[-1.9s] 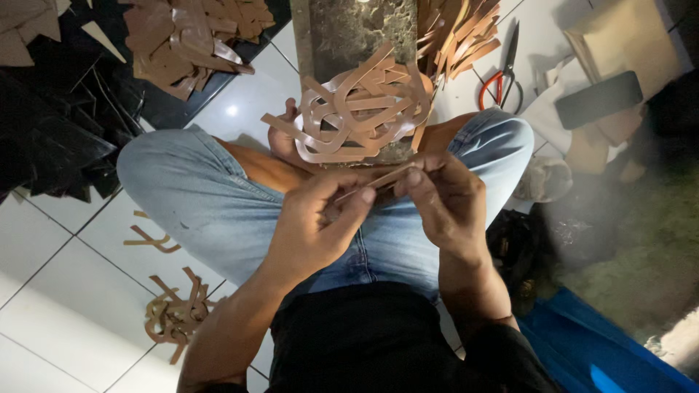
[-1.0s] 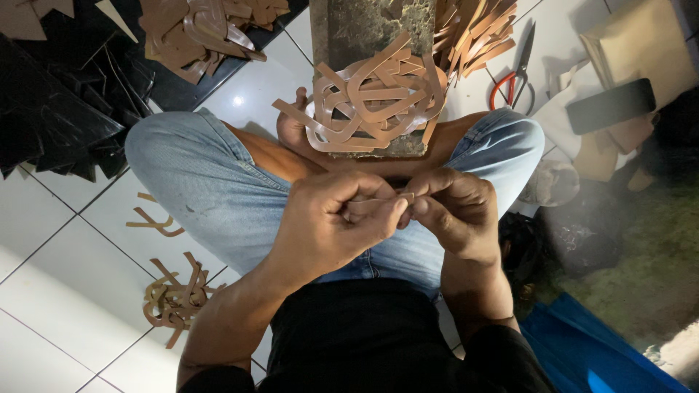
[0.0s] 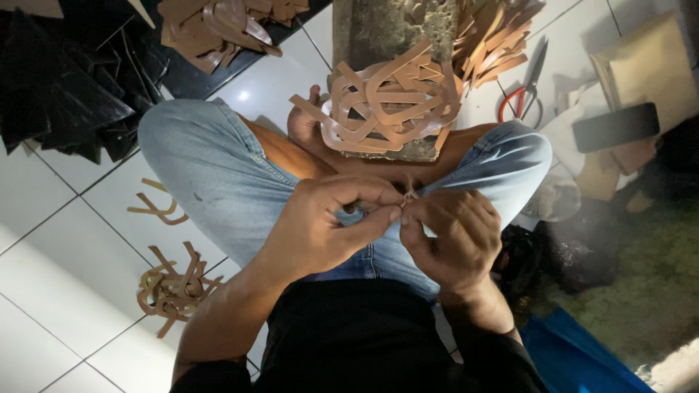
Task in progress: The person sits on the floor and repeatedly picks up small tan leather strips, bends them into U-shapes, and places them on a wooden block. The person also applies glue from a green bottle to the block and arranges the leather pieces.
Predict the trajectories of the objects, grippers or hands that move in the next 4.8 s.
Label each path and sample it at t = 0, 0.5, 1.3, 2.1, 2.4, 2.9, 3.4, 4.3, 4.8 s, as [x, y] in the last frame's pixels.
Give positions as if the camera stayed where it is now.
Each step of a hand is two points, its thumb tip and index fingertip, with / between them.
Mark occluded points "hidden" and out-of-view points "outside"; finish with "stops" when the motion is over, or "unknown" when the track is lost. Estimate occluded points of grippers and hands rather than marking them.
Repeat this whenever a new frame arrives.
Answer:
tan leather strip: [406, 196] [394, 177] [164, 302] [141, 310] [152, 310] hidden hidden hidden hidden
tan leather strip: hidden hidden hidden hidden hidden [374, 81] [378, 166] [400, 199] [420, 186]
left hand: [393, 216]/[399, 201] [290, 190]/[285, 175] [117, 292]/[125, 297] [134, 325]/[141, 330] [164, 314]/[152, 308] [202, 204]/[198, 189] [363, 155]/[369, 134] [409, 221]/[402, 190] [423, 231]/[417, 202]
right hand: [406, 206]/[413, 204] [518, 169]/[522, 178] [589, 182]/[563, 165] [381, 112]/[380, 98] [385, 117]/[389, 109] [383, 126]/[391, 112] [373, 213]/[380, 193] [439, 205]/[425, 197] [454, 200]/[440, 197]

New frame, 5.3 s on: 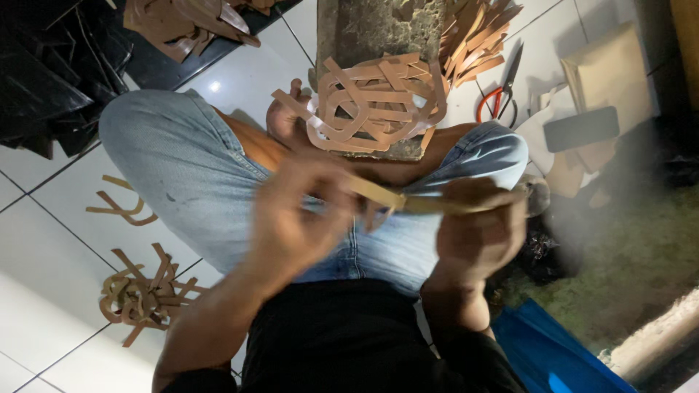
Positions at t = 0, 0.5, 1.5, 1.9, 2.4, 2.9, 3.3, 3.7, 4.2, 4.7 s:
tan leather strip: [402, 201] [455, 208] hidden hidden hidden hidden hidden hidden hidden hidden
tan leather strip: hidden hidden [324, 124] [388, 169] [395, 199] [404, 207] [397, 200] [361, 178] [299, 247] [128, 297]
left hand: [347, 195]/[341, 186] [188, 239]/[215, 236] [136, 277]/[121, 257] [353, 178]/[358, 146] [385, 211]/[380, 201] [402, 229]/[393, 198] [393, 229]/[386, 204] [160, 177]/[165, 182] [289, 276]/[292, 270] [121, 302]/[129, 297]
right hand: [502, 207]/[477, 203] [523, 191]/[496, 174] [344, 156]/[351, 145] [361, 215]/[377, 207] [412, 208]/[403, 199] [423, 211]/[411, 207] [406, 213]/[413, 207] [574, 193]/[549, 172] [313, 236]/[312, 226] [308, 211]/[299, 202]

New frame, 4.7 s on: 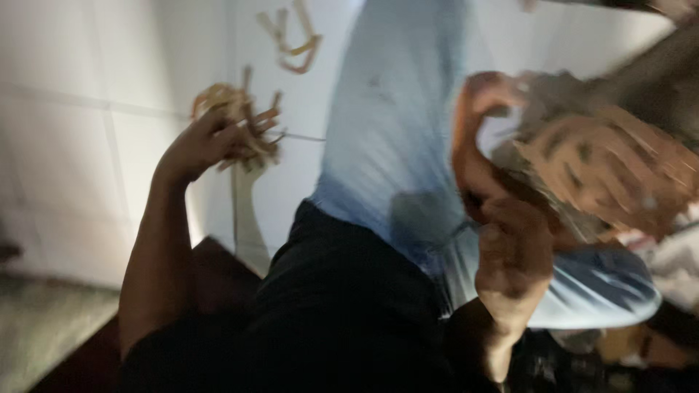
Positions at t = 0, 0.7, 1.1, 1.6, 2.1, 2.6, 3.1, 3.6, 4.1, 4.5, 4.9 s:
tan leather strip: hidden [620, 206] [627, 261] [594, 262] [581, 274] [585, 275] [567, 258] [428, 272] [225, 197] [305, 195] hidden
tan leather strip: hidden hidden hidden hidden hidden hidden hidden hidden [658, 206] [658, 206] [650, 226]
left hand: [234, 136]/[240, 137] [499, 196]/[519, 179] [622, 270]/[678, 253] [622, 284]/[630, 269] [620, 294]/[621, 287] [608, 320]/[615, 294] [474, 180]/[488, 176] [399, 254]/[407, 253] [231, 175]/[233, 177] [317, 138]/[317, 121] [577, 217]/[598, 193]
right hand: [494, 226]/[495, 213] [621, 209]/[641, 201] [623, 264]/[643, 258] [586, 281]/[599, 269] [593, 298]/[595, 287] [595, 293]/[615, 297] outside/[687, 338] [485, 271]/[505, 264] [578, 217]/[608, 213] [574, 216]/[601, 212] [607, 241]/[632, 240]

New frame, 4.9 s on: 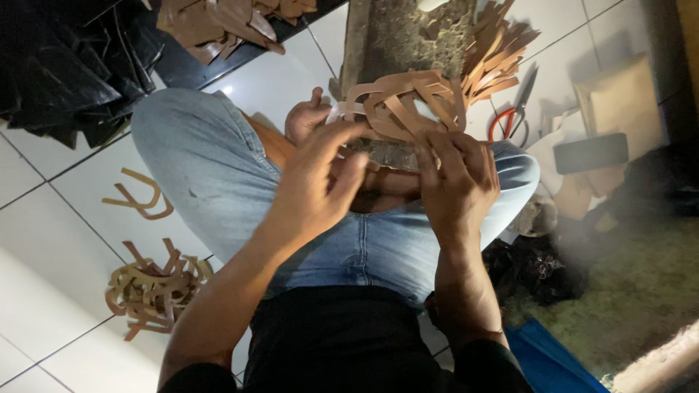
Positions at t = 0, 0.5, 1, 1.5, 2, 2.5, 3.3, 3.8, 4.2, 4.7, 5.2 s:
tan leather strip: [428, 118] [435, 155] [458, 189] [455, 196] [417, 219] [154, 244] [217, 254] [110, 300] hidden hidden hidden
tan leather strip: hidden hidden hidden hidden hidden hidden hidden hidden [406, 134] [376, 183] [404, 209]
left hand: [363, 158]/[362, 130] [421, 152]/[435, 127] [443, 198]/[448, 175] [443, 214]/[441, 188] [396, 219]/[393, 202] [107, 255]/[135, 263] [211, 264]/[204, 255] [114, 305]/[122, 298] [156, 243]/[146, 224] [363, 190]/[372, 169] [399, 220]/[396, 201]
right hand: [422, 147]/[433, 134] [425, 186]/[444, 177] [468, 201]/[459, 192] [456, 200]/[459, 192] [440, 211]/[444, 208] [554, 203]/[521, 197] [399, 143]/[409, 125] [398, 135]/[405, 119] [431, 139]/[434, 142] [379, 234]/[389, 217] [421, 219]/[415, 206]

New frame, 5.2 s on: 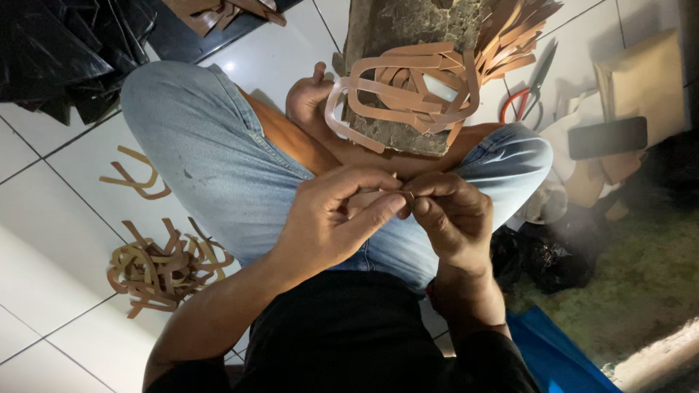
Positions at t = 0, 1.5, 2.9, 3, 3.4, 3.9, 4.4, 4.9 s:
tan leather strip: [402, 194] [368, 208] hidden hidden hidden hidden hidden hidden
tan leather strip: hidden hidden [362, 129] [378, 145] [391, 136] [402, 186] [414, 205] [399, 217]
left hand: [396, 205]/[394, 186] [216, 216]/[224, 209] [185, 229]/[171, 215] [241, 203]/[237, 188] [372, 151]/[372, 134] [389, 196]/[397, 184] [412, 210]/[416, 203] [400, 240]/[395, 218]
right hand: [421, 205]/[415, 191] [558, 222]/[527, 200] [401, 150]/[400, 131] [403, 159]/[404, 145] [409, 205]/[409, 204] [443, 189]/[437, 182] [425, 214]/[420, 207] [405, 228]/[412, 221]

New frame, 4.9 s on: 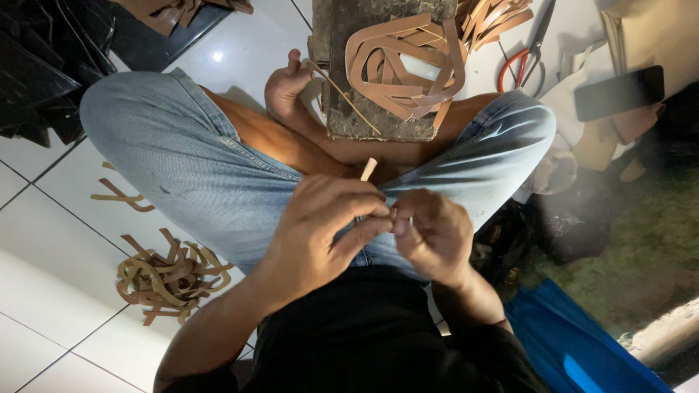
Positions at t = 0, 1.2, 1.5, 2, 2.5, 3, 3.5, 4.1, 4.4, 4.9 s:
tan leather strip: [384, 207] [426, 241] [277, 302] hidden hidden hidden hidden hidden hidden hidden
tan leather strip: [345, 98] [345, 98] [345, 98] [336, 130] [383, 113] [347, 106] [332, 104] [391, 182] [401, 192] [382, 188]
left hand: [386, 233]/[379, 210] [214, 300]/[217, 277] [247, 316]/[248, 306] [185, 272]/[171, 249] [354, 151]/[368, 120] [321, 157]/[318, 113] [326, 155]/[299, 94] [382, 197]/[381, 175] [384, 207]/[387, 186] [377, 221]/[377, 190]
right hand: [394, 217]/[400, 209] [485, 213]/[448, 209] [333, 229]/[337, 203] [374, 150]/[370, 144] [448, 143]/[441, 138] [432, 155]/[429, 143] [421, 153]/[418, 144] [414, 185]/[402, 177] [416, 196]/[405, 188] [380, 207]/[412, 186]

